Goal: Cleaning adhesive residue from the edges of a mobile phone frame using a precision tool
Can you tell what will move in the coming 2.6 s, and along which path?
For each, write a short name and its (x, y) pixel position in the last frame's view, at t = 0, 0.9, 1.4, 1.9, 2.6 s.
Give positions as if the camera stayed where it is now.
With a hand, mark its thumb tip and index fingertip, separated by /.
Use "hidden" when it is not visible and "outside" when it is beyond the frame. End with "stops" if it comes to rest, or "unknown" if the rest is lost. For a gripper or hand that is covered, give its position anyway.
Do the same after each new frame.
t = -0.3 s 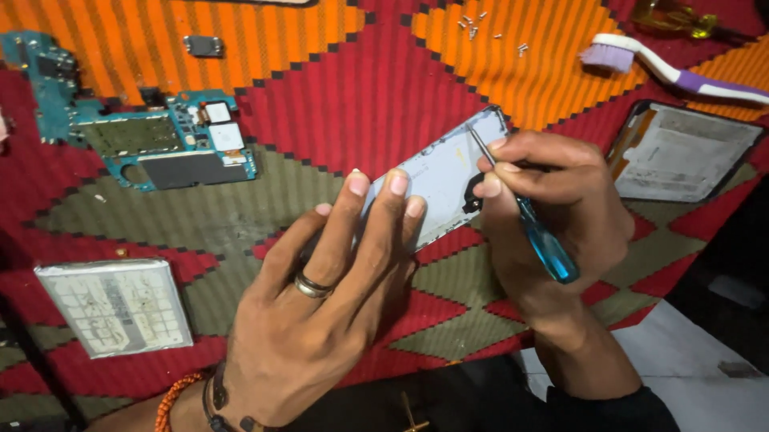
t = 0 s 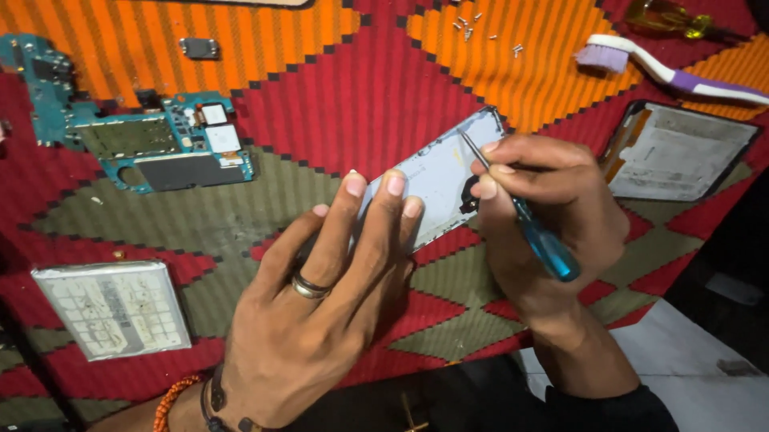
teal-handled precision screwdriver: (525, 215) (522, 218) (508, 227) (518, 218) (566, 213)
pale grey phone back cover: (412, 198) (414, 197) (414, 196) (413, 199) (447, 253)
left hand: (414, 245)/(414, 195) (417, 243)/(417, 196) (418, 248)/(415, 196) (413, 245)/(416, 198) (410, 320)/(425, 285)
right hand: (490, 182)/(507, 184) (485, 182)/(504, 187) (479, 190)/(500, 193) (483, 180)/(499, 185) (514, 172)/(534, 172)

